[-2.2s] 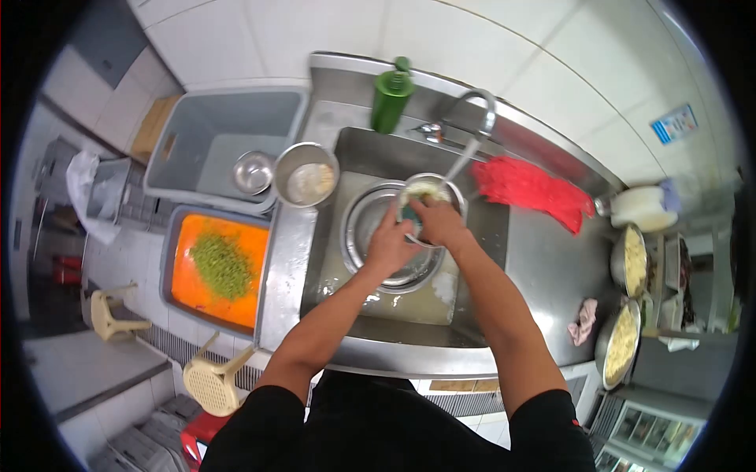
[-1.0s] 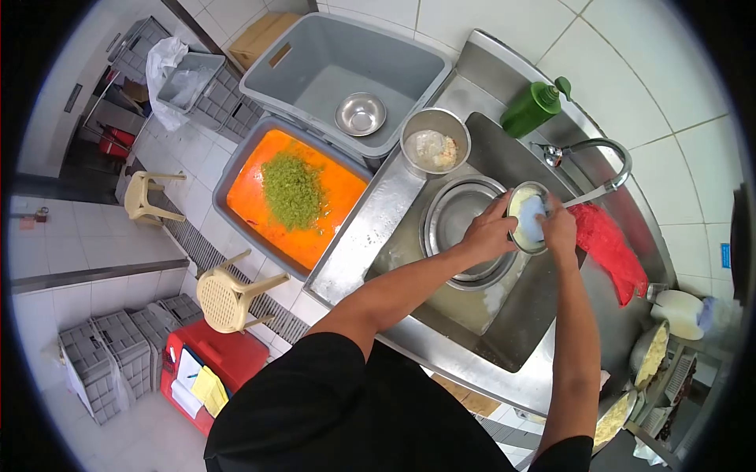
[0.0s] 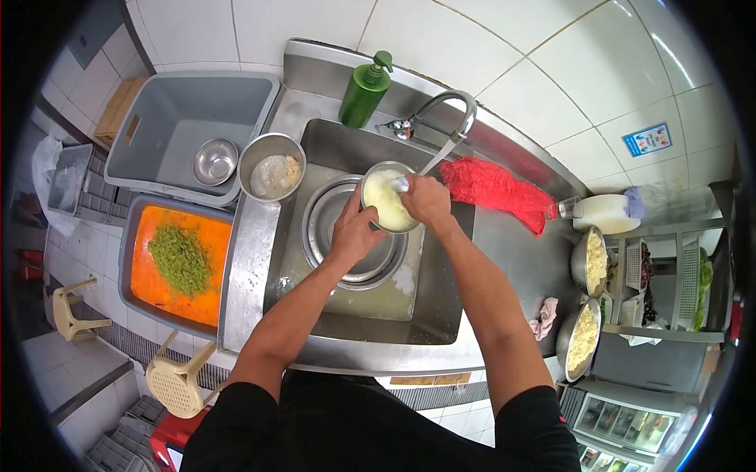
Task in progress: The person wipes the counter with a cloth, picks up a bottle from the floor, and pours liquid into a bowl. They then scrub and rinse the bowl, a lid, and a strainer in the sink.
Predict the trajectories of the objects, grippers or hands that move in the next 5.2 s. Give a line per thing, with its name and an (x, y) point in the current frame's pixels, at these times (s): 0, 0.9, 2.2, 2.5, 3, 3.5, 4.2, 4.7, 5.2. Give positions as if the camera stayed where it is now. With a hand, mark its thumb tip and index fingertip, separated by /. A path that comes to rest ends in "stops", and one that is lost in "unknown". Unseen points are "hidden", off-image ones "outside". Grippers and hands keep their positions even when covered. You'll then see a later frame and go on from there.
small steel pot of soapy water: (391, 198) (345, 136) (305, 98) stops
blue and green sponge: (400, 185) (408, 177) (401, 308) (390, 307) (395, 271) (397, 180) (411, 169) (449, 172) (437, 174)
red mesh bag: (499, 191) (499, 191) (504, 194) (520, 264) (526, 273) stops
large steel basin: (354, 234) (354, 234) (354, 234) (354, 234) (354, 234) (356, 232) (371, 236) (371, 236) (364, 206)
medium shiny steel bowl: (354, 232) (354, 232) (354, 232) (354, 232) (354, 232) (354, 232) (379, 237) (414, 260) (424, 289)
left hand: (384, 233)/(375, 221) (362, 168)/(346, 165) (494, 224)/(504, 204) (505, 308)/(515, 291) (325, 240)/(300, 221) (318, 209)/(315, 184) (357, 205)/(353, 200) (396, 205)/(391, 198) (388, 178)/(385, 176)
right hand: (407, 194)/(409, 188) (408, 181)/(420, 171) (399, 312)/(402, 300) (391, 319)/(392, 301) (394, 270)/(399, 259) (392, 175)/(396, 166) (406, 164)/(405, 154) (450, 162)/(441, 147) (437, 157)/(428, 145)

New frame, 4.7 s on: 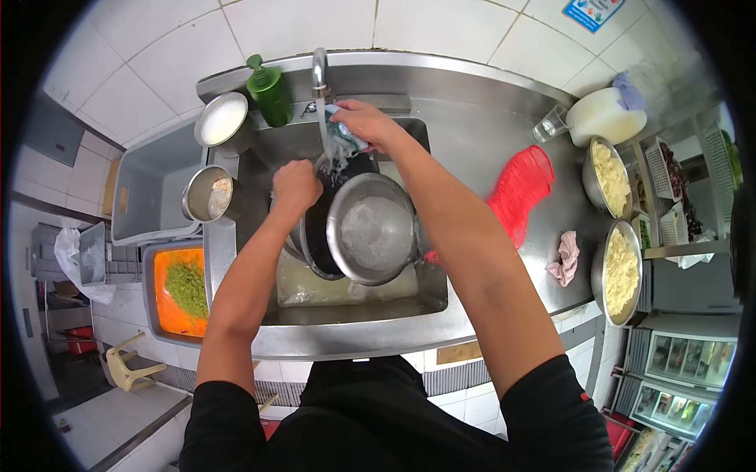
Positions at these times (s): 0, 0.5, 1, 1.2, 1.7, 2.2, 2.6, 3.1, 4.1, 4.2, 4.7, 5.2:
blue and green sponge: (344, 127) (338, 135) (346, 138) (374, 177) (370, 240) (376, 195) (463, 229) (363, 253) (360, 262) (330, 281) (346, 303) (279, 249)
large steel basin: (327, 218) (301, 193) (301, 191) (299, 194) (301, 168) (296, 168) (318, 199) (340, 237) (335, 242) (333, 234) (331, 257) (328, 259)
medium shiny steel bowl: (372, 229) (393, 256) (393, 256) (393, 256) (375, 237) (325, 230) (314, 207) (304, 185) stops
left hand: (312, 180)/(308, 176) (279, 160)/(277, 159) (270, 156)/(268, 150) (276, 156)/(275, 147) (284, 128)/(287, 117) (274, 123)/(283, 102) (265, 169)/(261, 163) (295, 273)/(295, 264) (278, 255)/(278, 239) (278, 252)/(279, 237) (281, 269)/(281, 254) (280, 290)/(276, 273)
right hand: (330, 118)/(330, 108) (323, 119)/(320, 112) (338, 123)/(348, 124) (366, 180)/(390, 181) (358, 248)/(368, 241) (363, 203)/(375, 190) (460, 229)/(470, 215) (363, 239)/(360, 225) (351, 263)/(356, 258) (333, 272)/(340, 269) (341, 309)/(342, 301) (280, 246)/(282, 239)

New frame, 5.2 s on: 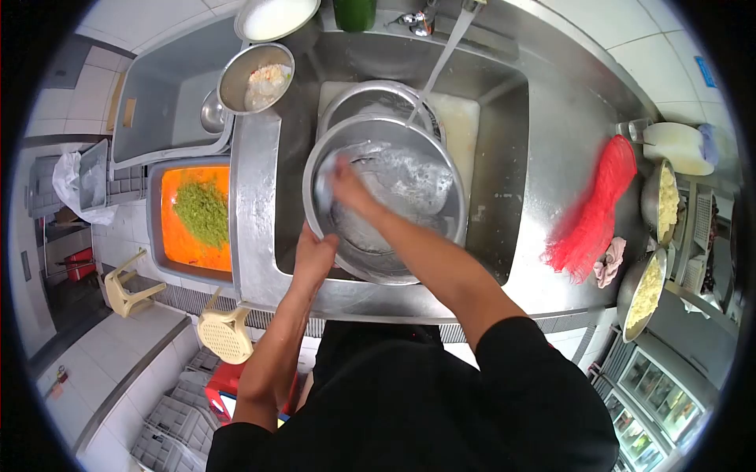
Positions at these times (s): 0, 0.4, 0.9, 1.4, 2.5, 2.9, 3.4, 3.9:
blue and green sponge: (327, 181) (400, 158) (323, 52) (280, 8) stops
large steel basin: (384, 199) (377, 205) (372, 173) (389, 157) (384, 112) (399, 104) (426, 101) (349, 143)
left hand: (330, 237)/(325, 213) (328, 239)/(320, 210) (328, 215)/(315, 184) (340, 157)/(337, 119) (324, 140)/(321, 90) (353, 107)/(351, 67) (394, 81)/(400, 50) (278, 187)/(261, 158)
right hand: (332, 178)/(334, 169) (399, 167)/(402, 154) (323, 42)/(330, 31) (396, 61)/(390, 71) (448, 32)/(436, 38) (397, 56)/(392, 61) (409, 31)/(402, 47) (414, 22)/(406, 38)

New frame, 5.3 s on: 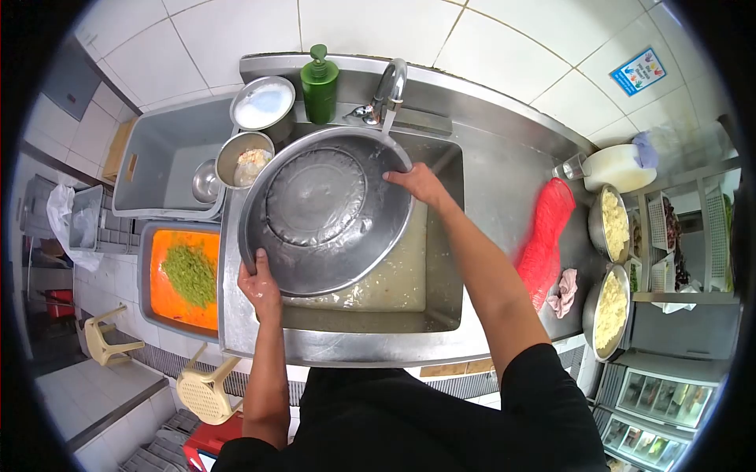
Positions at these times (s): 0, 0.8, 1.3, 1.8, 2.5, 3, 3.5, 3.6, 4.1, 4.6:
blue and green sponge: (266, 100) (266, 100) (266, 100) (266, 100) (312, 134) (335, 263) (330, 244) (323, 262) (337, 230) (250, 109)
large steel basin: (326, 211) (443, 174) (505, 195) (508, 189) stops
medium shiny steel bowl: hidden (334, 209) (338, 212) (333, 214) (331, 223) (362, 265) (370, 281) (359, 265) (355, 263) (342, 230)
left hand: (263, 250)/(263, 246) (305, 231)/(292, 221) (305, 219)/(297, 221) (332, 195)/(330, 193) (298, 231)/(296, 215) (327, 278)/(327, 266) (335, 288)/(334, 278) (326, 280)/(324, 268) (325, 275)/(321, 261) (309, 247)/(304, 236)
right hand: (386, 172)/(394, 169) (517, 190)/(513, 167) (523, 253)/(511, 249) (303, 121)/(306, 123) (317, 153)/(321, 139) (340, 262)/(343, 253) (333, 243)/(340, 232) (324, 263)/(330, 256) (339, 217)/(344, 213) (355, 148)/(356, 158)

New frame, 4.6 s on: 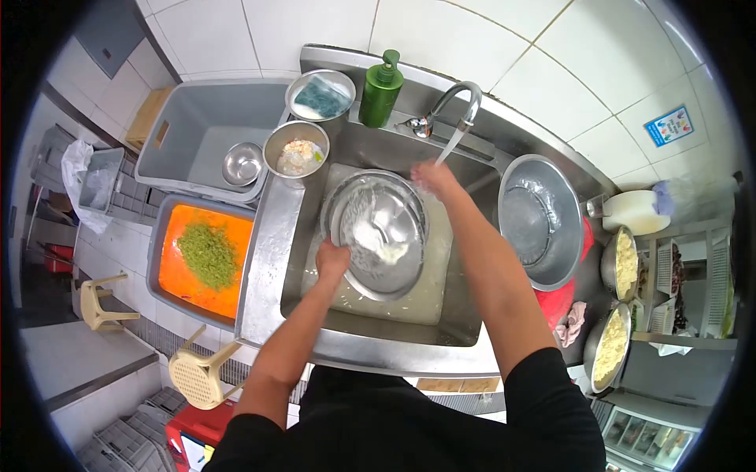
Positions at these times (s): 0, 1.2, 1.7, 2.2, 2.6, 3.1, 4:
medium shiny steel bowl: (379, 236) (380, 185) (401, 190) (390, 211) (382, 210) (410, 214) (406, 207)
left hand: (344, 247)/(339, 235) (346, 210)/(344, 186) (394, 185)/(393, 176) (342, 202)/(337, 198) (360, 243)/(358, 234) (366, 219)/(363, 210) (422, 184)/(421, 180)
right hand: (407, 158)/(405, 167) (380, 162)/(382, 169) (395, 144)/(390, 153) (415, 132)/(420, 146) (421, 163)/(422, 176) (422, 135)/(413, 148) (457, 142)/(452, 147)

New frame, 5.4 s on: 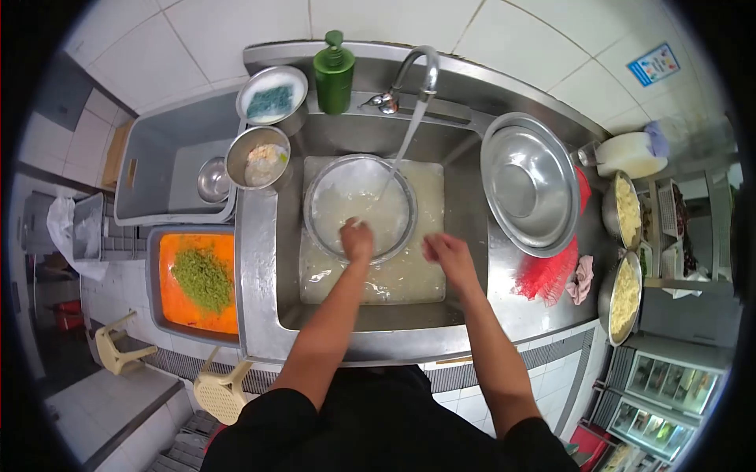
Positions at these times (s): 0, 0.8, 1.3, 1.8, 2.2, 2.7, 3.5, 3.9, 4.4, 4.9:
blue and green sponge: (270, 101) (258, 103) (358, 207) (347, 249) (370, 257) (367, 268) (385, 261) (390, 257) (404, 258) (335, 252)
left hand: (362, 221)/(357, 219) (322, 246)/(322, 242) (313, 237)/(318, 236) (316, 234)/(318, 238) (317, 233)/(319, 239) (319, 234)/(323, 241) (323, 234)/(326, 242) (324, 233)/(328, 242) (323, 233)/(327, 242) (316, 231)/(324, 239)
right hand: (433, 237)/(426, 244) (266, 99)/(271, 94) (364, 190)/(363, 172) (345, 250)/(348, 244) (366, 257)/(367, 250) (367, 266)/(361, 254) (383, 270)/(377, 268) (386, 269)/(380, 268) (405, 258)/(397, 252) (335, 249)/(335, 241)

